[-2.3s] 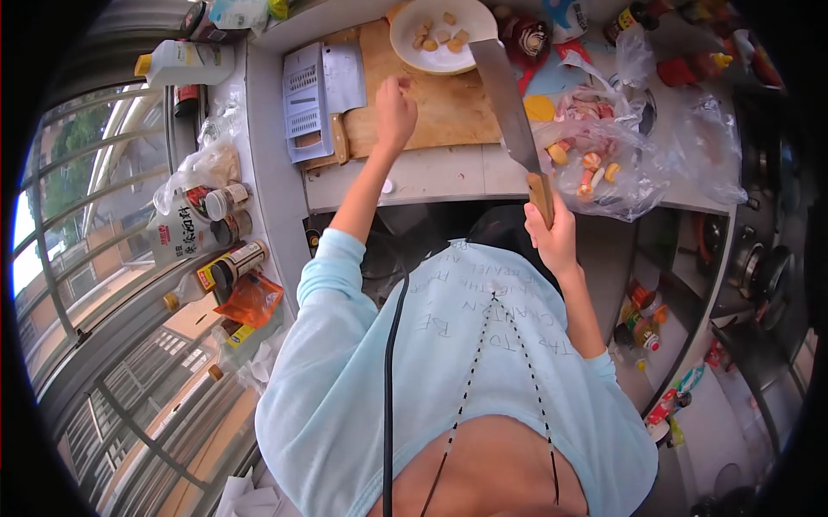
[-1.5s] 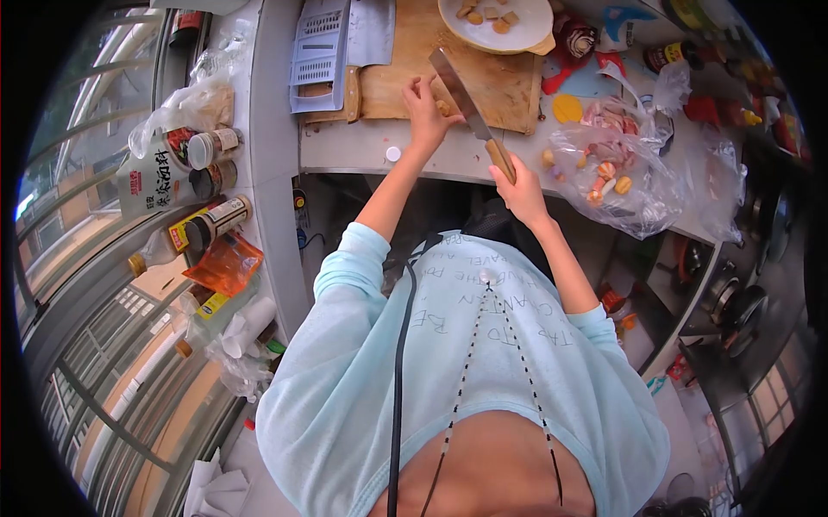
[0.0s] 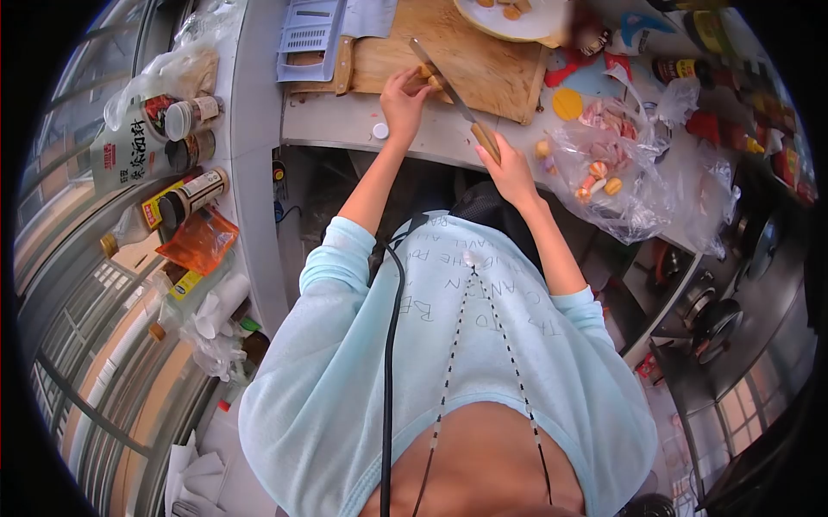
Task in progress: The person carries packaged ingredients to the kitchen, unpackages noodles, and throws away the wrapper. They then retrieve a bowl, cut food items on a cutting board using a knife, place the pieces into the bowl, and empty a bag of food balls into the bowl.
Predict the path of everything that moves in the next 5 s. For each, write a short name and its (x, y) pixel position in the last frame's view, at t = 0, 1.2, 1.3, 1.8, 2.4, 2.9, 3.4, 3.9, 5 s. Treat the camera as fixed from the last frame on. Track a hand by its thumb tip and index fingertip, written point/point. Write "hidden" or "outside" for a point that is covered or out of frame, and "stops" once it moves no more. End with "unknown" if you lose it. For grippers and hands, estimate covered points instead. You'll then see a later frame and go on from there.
cleaver with wooden handle: (458, 102) (458, 99) (459, 99) (457, 97) (455, 96) (447, 86) (437, 78) (485, 100) (460, 66)
small golden food pieces: (431, 78) (431, 76) (431, 76) (430, 76) (426, 76) (426, 75) (427, 75) (441, 53) outside
left hand: (432, 87)/(419, 69) (430, 84)/(415, 71) (431, 85)/(415, 71) (429, 85)/(414, 71) (427, 83)/(413, 69) (426, 82)/(411, 66) (437, 89)/(407, 64) (449, 72)/(438, 38) outside
right hand: (480, 149)/(486, 135) (482, 141)/(491, 127) (483, 140)/(491, 128) (480, 136)/(489, 124) (477, 129)/(485, 121) (468, 119)/(477, 117) (462, 114)/(474, 112) (504, 154)/(516, 149) (486, 124)/(495, 103)

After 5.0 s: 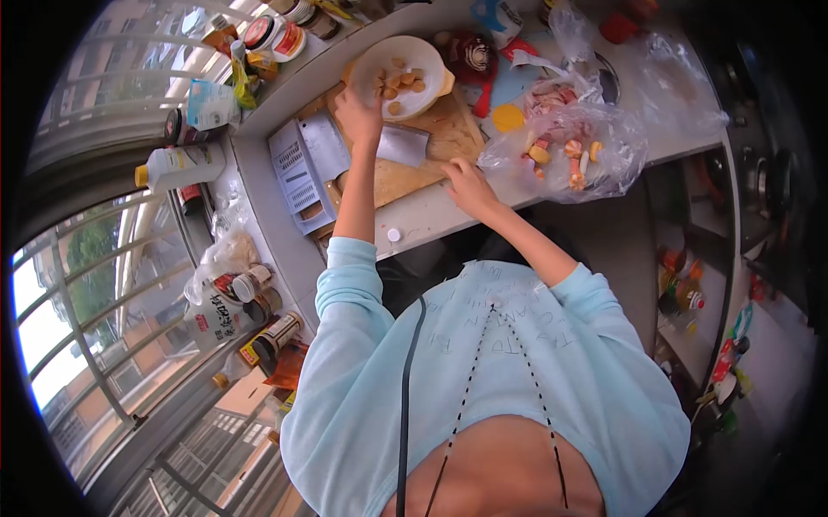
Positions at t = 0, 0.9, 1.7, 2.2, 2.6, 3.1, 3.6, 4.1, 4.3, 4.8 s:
clear plastic food-ball bag: (572, 154) (585, 146) (583, 158) (583, 148) (546, 100) (401, 63) (385, 67) (388, 47) (379, 46) (352, 46)
left hand: (378, 94)/(357, 85) (388, 102)/(365, 92) (541, 191)/(548, 184) (574, 180)/(589, 172) (532, 141)/(558, 125) (340, 62)/(334, 47) (410, 114)/(401, 109) (348, 58)/(351, 63) (338, 51)/(338, 51) (290, 29)/(295, 24)
right hand: (449, 186)/(445, 166) (546, 166)/(545, 154) (586, 198)/(610, 174) (588, 172)/(585, 162) (572, 121)/(564, 93) (446, 23)/(437, 29) (427, 68)/(430, 25) (417, 72)/(419, 67) (408, 57)/(415, 54) (382, 5)/outside

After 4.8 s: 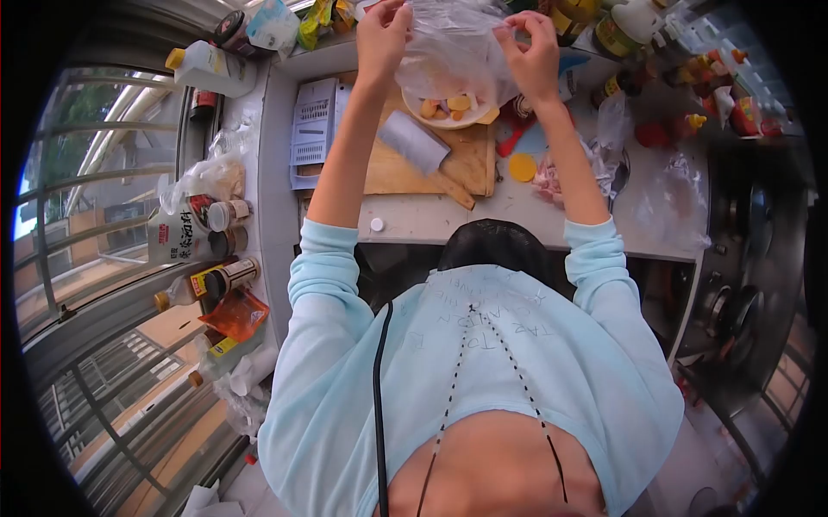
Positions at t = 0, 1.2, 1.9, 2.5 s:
white bowl with yellow handles: (448, 93) (444, 87) (630, 243) (651, 213)
clear plastic food-ball bag: (450, 49) (617, 338) (644, 343) (685, 324)
left hand: (408, 3)/(411, 0) (427, 113)/(432, 115) (609, 251)/(613, 219) (635, 232)/(631, 203)
right hand: (496, 32)/(505, 22) (598, 352)/(604, 338) (626, 350)/(633, 346) (687, 343)/(687, 332)

